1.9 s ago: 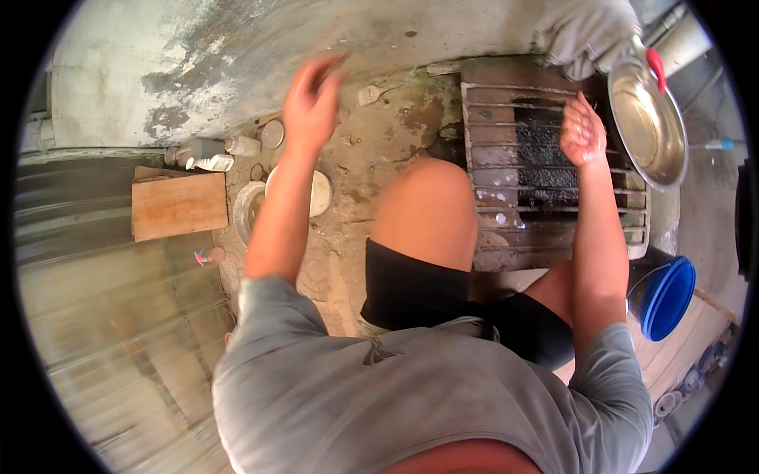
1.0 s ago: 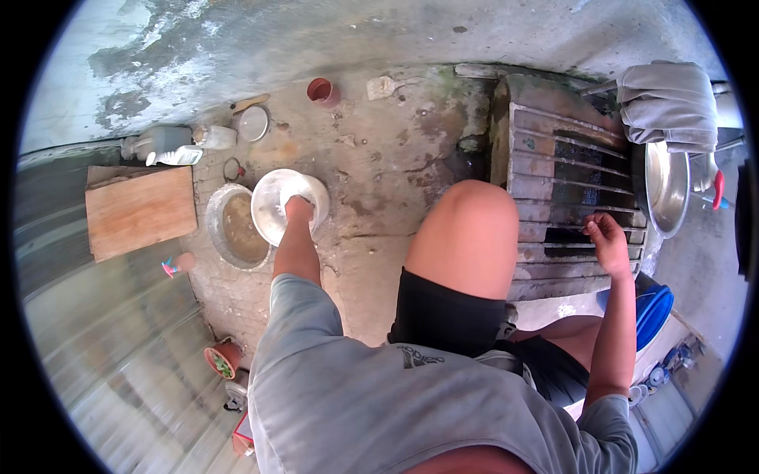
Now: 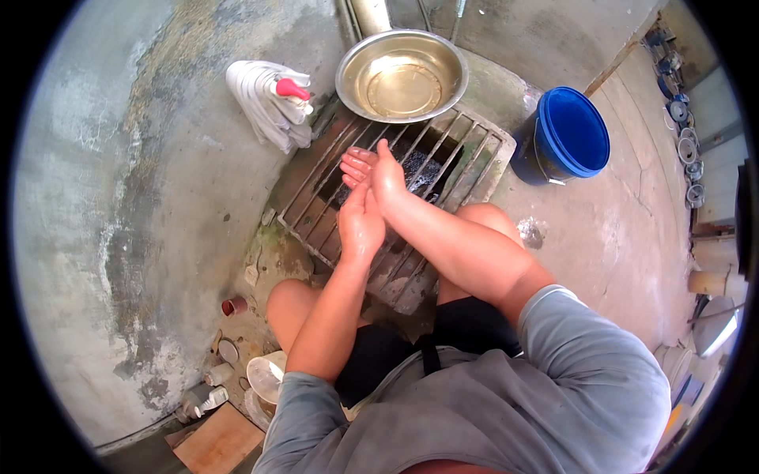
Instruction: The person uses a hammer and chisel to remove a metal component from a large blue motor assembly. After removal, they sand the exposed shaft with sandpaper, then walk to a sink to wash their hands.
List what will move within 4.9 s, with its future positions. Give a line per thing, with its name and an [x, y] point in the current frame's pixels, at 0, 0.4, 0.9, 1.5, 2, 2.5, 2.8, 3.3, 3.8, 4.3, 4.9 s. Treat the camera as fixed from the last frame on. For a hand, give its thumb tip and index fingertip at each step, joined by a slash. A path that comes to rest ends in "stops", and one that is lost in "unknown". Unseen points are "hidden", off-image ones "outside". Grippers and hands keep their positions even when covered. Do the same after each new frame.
left hand: [372, 190]/[372, 179] [322, 165]/[343, 155] [306, 179]/[337, 161] [334, 179]/[364, 163] [312, 161]/[329, 177] [356, 168]/[360, 152] [367, 173]/[366, 171] [371, 167]/[372, 161] [347, 158]/[349, 171] [357, 160]/[386, 161] [341, 150]/[350, 169]
right hand: [380, 140]/[350, 149] [343, 169]/[339, 158] [326, 191]/[338, 164] [366, 135]/[363, 143] [329, 184]/[331, 185] [350, 135]/[345, 148] [375, 147]/[354, 160] [364, 133]/[374, 153] [348, 174]/[337, 172] [355, 148]/[357, 149] [353, 178]/[348, 173]

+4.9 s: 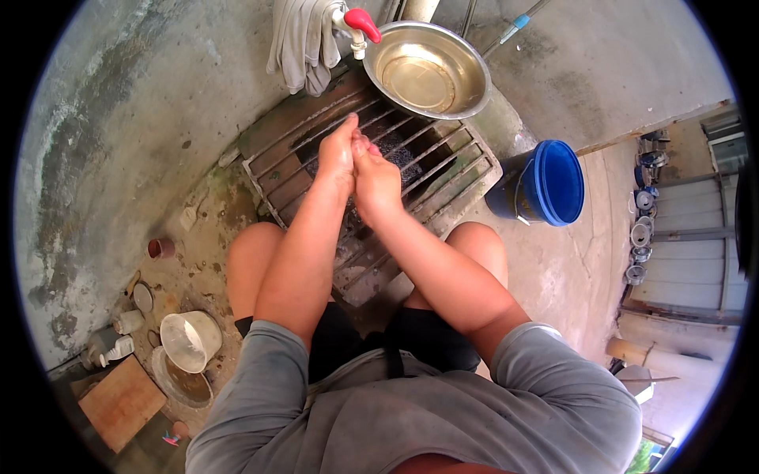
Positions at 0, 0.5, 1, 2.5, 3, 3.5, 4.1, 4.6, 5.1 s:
left hand: [354, 113]/[357, 136] [352, 115]/[340, 105] [370, 122]/[385, 111] [353, 114]/[358, 138] [353, 103]/[361, 122] [375, 120]/[394, 109] [358, 135]/[346, 136] [381, 134]/[366, 125] [337, 125]/[345, 123]
right hand: [359, 146]/[352, 139] [331, 153]/[322, 152] [373, 99]/[369, 110] [362, 142]/[354, 135] [340, 158]/[328, 162] [377, 104]/[370, 110] [359, 132]/[336, 144] [388, 101]/[390, 127] [406, 88]/[393, 94]

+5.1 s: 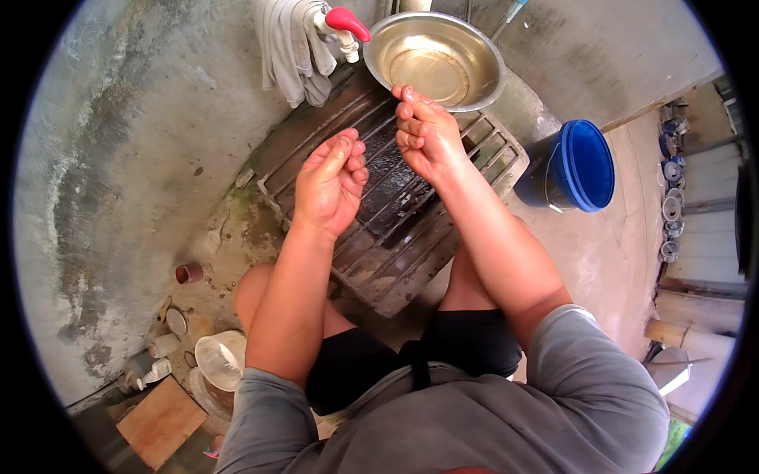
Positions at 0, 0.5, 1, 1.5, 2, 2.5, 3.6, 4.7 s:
left hand: [344, 137]/[352, 133] [332, 134]/[342, 126] [358, 140]/[365, 125] [324, 127]/[340, 154] [353, 133]/[386, 117] [396, 159]/[393, 162] [338, 117]/[345, 142] [326, 94]/[349, 76]
right hand: [414, 85]/[401, 94] [350, 129]/[344, 136] [352, 126]/[354, 134] [338, 170]/[341, 153] [364, 122]/[361, 127] [401, 137]/[379, 142] [356, 147]/[351, 159] [371, 29]/[369, 12]

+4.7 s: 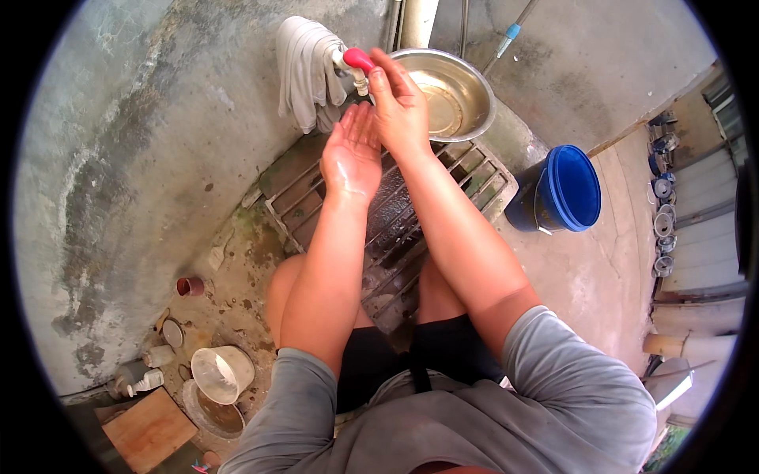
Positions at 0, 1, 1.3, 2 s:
left hand: [338, 122]/[358, 108] [344, 112]/[362, 91] [347, 113]/[360, 101] [367, 126]/[366, 126]
right hand: [381, 68]/[379, 53] [383, 62]/[369, 56] [377, 98]/[363, 101] [367, 104]/[361, 113]

